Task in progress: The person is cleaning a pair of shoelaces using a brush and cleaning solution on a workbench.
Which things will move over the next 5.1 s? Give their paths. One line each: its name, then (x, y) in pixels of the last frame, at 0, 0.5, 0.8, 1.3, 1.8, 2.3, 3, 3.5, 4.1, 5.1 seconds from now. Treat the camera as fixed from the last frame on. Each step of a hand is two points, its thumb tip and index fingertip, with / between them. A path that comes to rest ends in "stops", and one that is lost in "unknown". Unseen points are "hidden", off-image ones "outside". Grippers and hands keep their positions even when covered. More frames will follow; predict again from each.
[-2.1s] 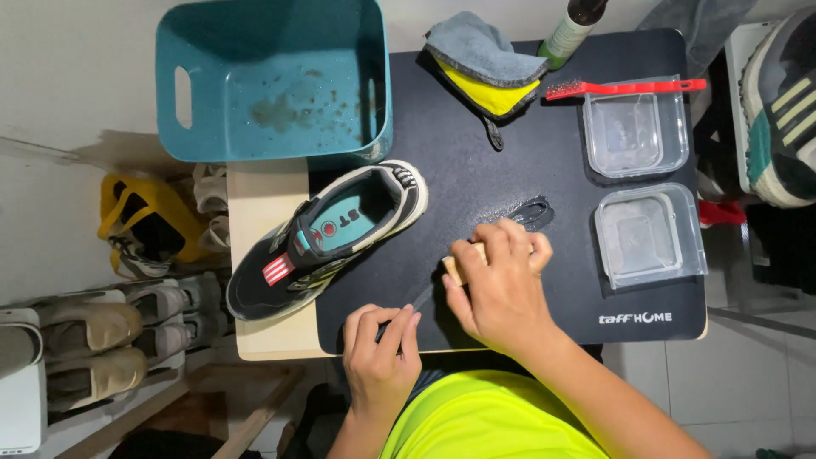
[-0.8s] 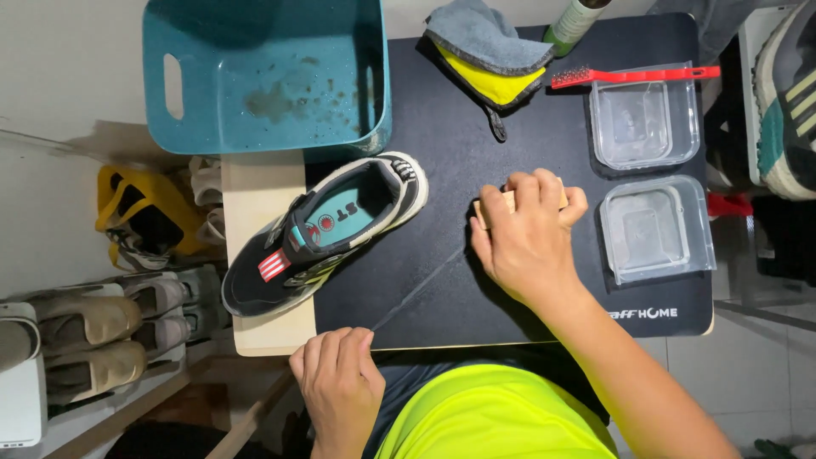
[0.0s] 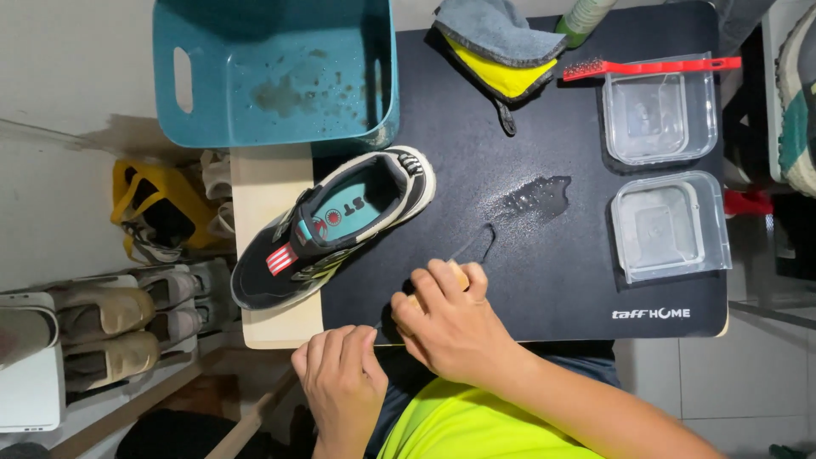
wooden shoe brush: (437, 291) (489, 244) (480, 247) (511, 259) (513, 354) (493, 378) (504, 433) (573, 359) (579, 163) (369, 345)
dark gray shoelace with teal tips: (463, 251) (415, 296) (408, 296) (417, 290) (421, 311) (439, 329) (438, 391) (448, 362) (456, 232) (453, 218)
left hand: (366, 332)/(373, 335) (363, 340)/(366, 342) (360, 338)/(365, 340) (362, 342)/(367, 344) (407, 343)/(406, 344) (437, 357)/(439, 353) (436, 457)/(436, 422) outside (378, 364)/(375, 367) (351, 364)/(351, 361)
right hand: (401, 319)/(406, 301) (446, 266)/(457, 243) (440, 266)/(443, 250) (474, 275)/(482, 249) (518, 341)/(482, 325) (469, 364)/(451, 361) (460, 443)/(513, 446) (516, 361)/(559, 366) (492, 173)/(523, 186) (347, 360)/(319, 330)

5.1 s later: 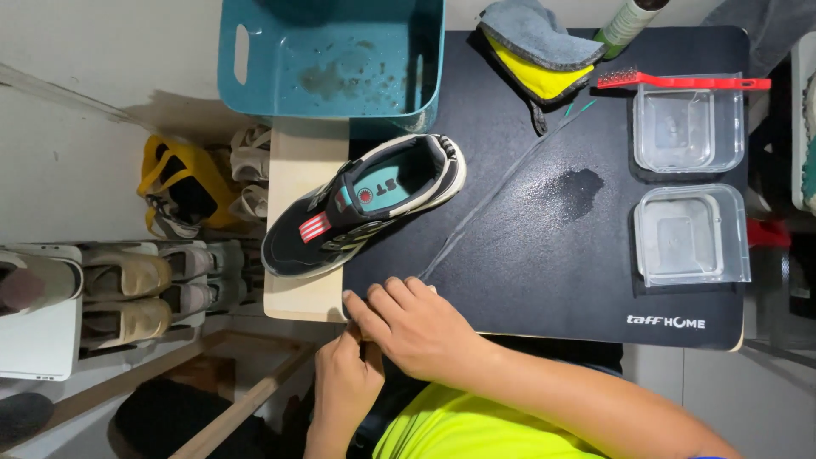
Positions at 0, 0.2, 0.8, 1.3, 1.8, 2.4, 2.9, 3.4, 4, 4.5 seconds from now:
wooden shoe brush: (395, 312) (415, 276) (378, 325) (475, 237) (524, 196) (420, 278) (469, 251) (529, 192) (531, 219) (447, 276)
dark gray shoelace with teal tips: (482, 208) (470, 217) (464, 234) (417, 277) (446, 252) (457, 230) (410, 286) (434, 258) (426, 274) (453, 242)
left hand: (370, 337)/(369, 334) (366, 336)/(370, 335) (354, 352)/(357, 349) (362, 342)/(365, 343) (351, 346)/(352, 349) (357, 348)/(360, 354) (348, 359)/(349, 363) (325, 363)/(327, 365) (340, 361)/(341, 369) (332, 361)/(333, 371)
right hand: (373, 323)/(350, 293) (382, 293)/(367, 262) (368, 340)/(353, 316) (446, 249)/(434, 233) (493, 198)/(489, 190) (404, 293)/(385, 282) (436, 257)/(426, 247) (506, 192)/(495, 182) (508, 221)/(494, 198) (419, 297)/(401, 288)

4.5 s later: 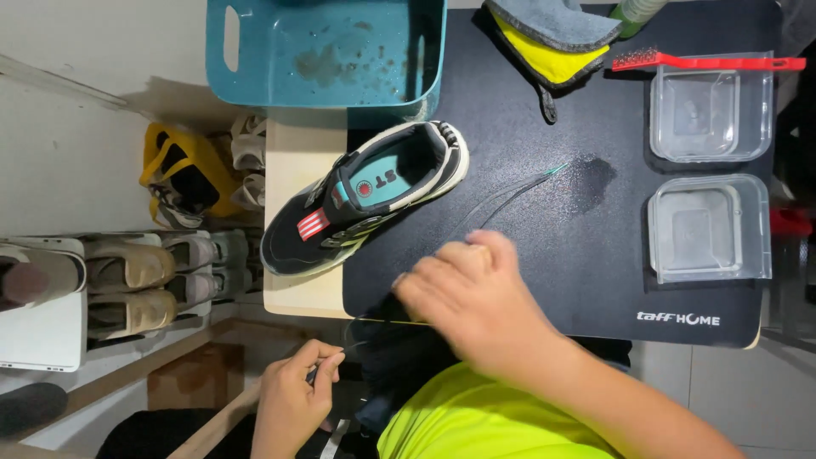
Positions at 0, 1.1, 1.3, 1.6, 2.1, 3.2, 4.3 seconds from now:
wooden shoe brush: (453, 274) (412, 297) (419, 276) (521, 186) (429, 279) (497, 208) (546, 285)
dark gray shoelace with teal tips: (459, 233) (426, 254) (378, 312) (402, 280) (385, 323) (435, 285) (570, 420)
left hand: (336, 357)/(337, 366) (332, 368)/(333, 386) (324, 389)/(327, 403) (286, 393)/(286, 412) (328, 376)/(336, 388) (357, 448)/(341, 456) (561, 454)/(522, 404)
right hand: (424, 296)/(405, 287) (392, 321)/(370, 305) (398, 293)/(376, 282) (489, 188)/(481, 170) (406, 291)/(387, 277) (486, 212)/(466, 188) (523, 288)/(513, 264)

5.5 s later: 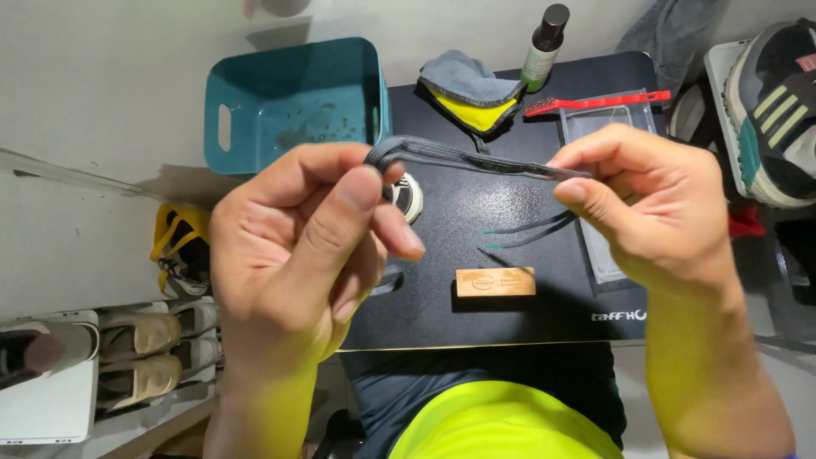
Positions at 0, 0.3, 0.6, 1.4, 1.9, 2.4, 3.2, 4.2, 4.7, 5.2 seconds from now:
wooden shoe brush: (495, 282) (495, 282) (495, 282) (495, 282) (495, 282) (495, 282) (424, 258) (403, 288) (473, 223) (496, 229)
dark gray shoelace with teal tips: (535, 170) (497, 162) (441, 208) (430, 245) (463, 206) (454, 233) (446, 232) (433, 260) (414, 262) (430, 249)
left hand: (366, 186)/(391, 175) (396, 297)/(404, 281) (391, 308)/(399, 305) (370, 329)/(381, 328) (361, 337)/(370, 326) (369, 331)/(372, 319) (360, 326)/(369, 328) (331, 345)/(339, 344) (307, 355)/(314, 351) (424, 274)/(411, 259)
right hand: (557, 185)/(556, 169) (518, 144)/(526, 146) (455, 186)/(464, 190) (440, 256)/(434, 236) (486, 158)/(498, 154) (486, 269)/(455, 235) (428, 265)/(396, 237) (394, 300)/(374, 275) (477, 236)/(442, 204) (488, 239)/(478, 205)

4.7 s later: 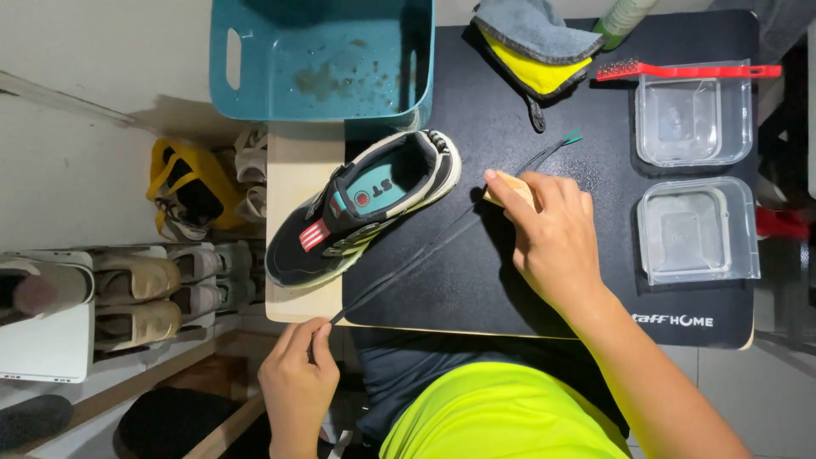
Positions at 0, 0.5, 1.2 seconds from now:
wooden shoe brush: (520, 201) (548, 213) (470, 249)
dark gray shoelace with teal tips: (444, 237) (470, 227) (500, 221)
left hand: (321, 328)/(328, 324) (460, 255)/(447, 237) (427, 267)/(421, 270)
right hand: (523, 217)/(491, 177) (539, 224)/(536, 184) (478, 259)/(445, 240)

